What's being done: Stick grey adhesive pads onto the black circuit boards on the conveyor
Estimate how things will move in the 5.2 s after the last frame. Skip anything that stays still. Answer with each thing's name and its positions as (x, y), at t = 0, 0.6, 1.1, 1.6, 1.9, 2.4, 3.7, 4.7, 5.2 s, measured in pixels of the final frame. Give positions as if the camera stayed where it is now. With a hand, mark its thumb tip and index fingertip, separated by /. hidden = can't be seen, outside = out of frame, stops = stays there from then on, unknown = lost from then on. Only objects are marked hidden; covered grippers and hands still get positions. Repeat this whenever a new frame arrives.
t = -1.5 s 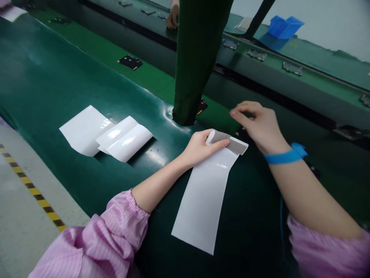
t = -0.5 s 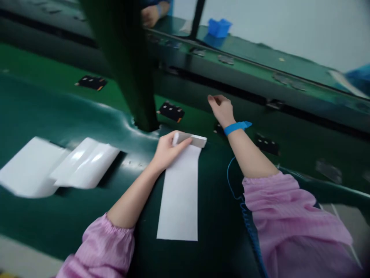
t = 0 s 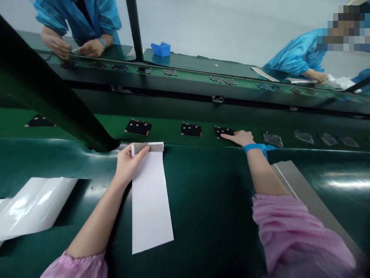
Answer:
white backing sheet with grey adhesive pads: (150, 197) (150, 197) (150, 198) (149, 199) (148, 199) (147, 202) (145, 199) (145, 202) (143, 200)
black circuit board: (216, 137) (242, 141) (242, 141) (242, 141) (242, 141) (242, 141) hidden hidden hidden
black circuit board: (191, 130) (191, 130) (221, 119) (199, 139) (199, 139) (199, 139) hidden hidden hidden
black circuit board: (138, 127) (138, 127) (138, 127) (166, 130) (176, 124) (169, 135) (177, 139) stops
left hand: (149, 148)/(146, 148) (149, 148)/(147, 148) (148, 148)/(147, 149) (147, 148)/(147, 150) (147, 149)/(146, 152) (147, 149)/(146, 152) (150, 149)/(151, 148) (149, 148)/(144, 157) (147, 146)/(145, 154)

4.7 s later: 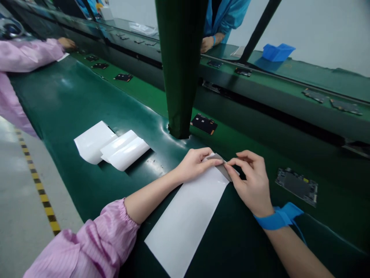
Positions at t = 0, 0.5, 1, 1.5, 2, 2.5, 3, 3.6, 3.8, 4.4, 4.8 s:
white backing sheet with grey adhesive pads: (190, 215) (189, 210) (189, 211) (189, 213) (196, 212) (192, 211) (196, 211) (202, 212) (202, 214) stops
black circuit board: (203, 124) (203, 124) (214, 133) (222, 138) (269, 180) hidden hidden hidden hidden hidden hidden
left hand: (223, 161)/(209, 165) (222, 158)/(212, 163) (222, 159)/(212, 164) (223, 160)/(213, 162) (224, 159)/(215, 161) (217, 151)/(207, 157) (217, 149)/(213, 146) (216, 148)/(209, 149) (215, 148)/(208, 151) (219, 152)/(213, 146) (218, 154)/(213, 153)
right hand: (228, 164)/(227, 165) (219, 125)/(221, 128) (225, 130)/(230, 128) (237, 135)/(245, 135) (245, 142)/(252, 141) (214, 155)/(214, 151) (219, 152)/(218, 148) (221, 151)/(222, 150) stops

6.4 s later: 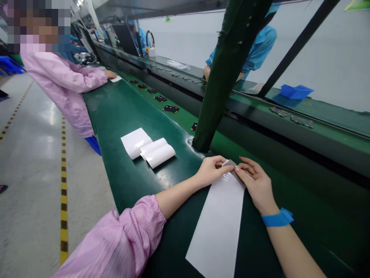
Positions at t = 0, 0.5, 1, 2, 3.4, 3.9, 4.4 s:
white backing sheet with grey adhesive pads: (219, 222) (217, 220) (217, 216) (219, 209) stops
left hand: (234, 167)/(227, 167) (234, 167)/(228, 167) (232, 167)/(227, 168) (233, 166)/(231, 168) (234, 160)/(228, 161) stops
right hand: (234, 166)/(237, 158) (233, 166)/(237, 158) (236, 164)/(236, 159) (228, 141)/(228, 144) (229, 154)/(232, 161) (226, 141)/(227, 144) (209, 132)/(210, 135)

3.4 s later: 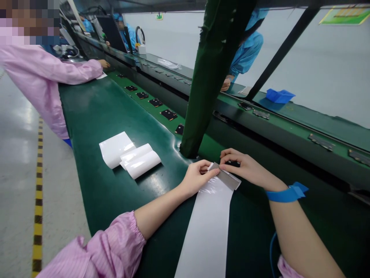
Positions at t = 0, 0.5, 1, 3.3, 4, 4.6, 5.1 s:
white backing sheet with grey adhesive pads: (208, 224) (208, 225) (205, 223) (213, 200) (207, 224) (206, 230) (204, 234)
right hand: (218, 164)/(221, 170) (216, 148)/(217, 150) (200, 137)/(200, 139) unknown

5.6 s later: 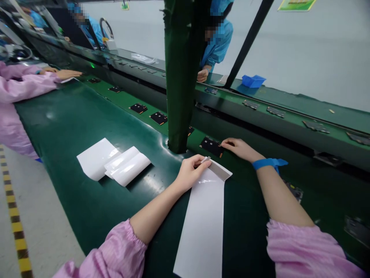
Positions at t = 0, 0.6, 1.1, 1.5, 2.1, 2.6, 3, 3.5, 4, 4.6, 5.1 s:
white backing sheet with grey adhesive pads: (202, 220) (203, 222) (202, 224) (202, 224) (201, 225) (202, 223) (202, 226) (204, 225) (211, 218) (205, 221) (205, 224)
black circuit board: (212, 146) (212, 146) (227, 159) (261, 185) hidden hidden hidden hidden hidden hidden hidden
black circuit board: (190, 130) (190, 130) (190, 130) (190, 130) (190, 130) (190, 130) (190, 130) (253, 158) outside stops
left hand: (212, 161)/(210, 165) (212, 162)/(210, 165) (211, 162)/(210, 166) (211, 162)/(211, 166) (212, 164)/(211, 167) (212, 163)/(210, 168) (212, 164)/(211, 168) (213, 164)/(211, 167) (207, 156)/(205, 160) (211, 161)/(203, 163) (211, 162)/(209, 159)
right hand: (221, 143)/(221, 147) (228, 149)/(229, 147) (234, 160)/(243, 158) (247, 160)/(251, 160) (220, 145)/(219, 149) (223, 144)/(223, 147) (230, 146)/(232, 142) (254, 156)/(261, 152) (217, 166)/(218, 159) (219, 163)/(218, 163) (223, 162)/(225, 168)

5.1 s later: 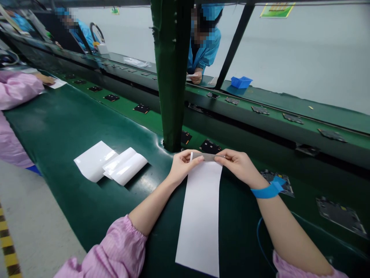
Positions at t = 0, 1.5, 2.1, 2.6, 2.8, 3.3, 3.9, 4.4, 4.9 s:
left hand: (203, 157)/(201, 155) (207, 161)/(204, 159) (208, 161)/(203, 161) (209, 162)/(204, 162) (209, 163)/(205, 162) stops
right hand: (213, 156)/(216, 162) (217, 156)/(219, 160) (255, 163)/(254, 168) (258, 163)/(261, 163) (238, 155)/(237, 158) (221, 161)/(221, 164) (242, 160)/(243, 165) (249, 163)/(252, 161) (216, 159)/(218, 164)

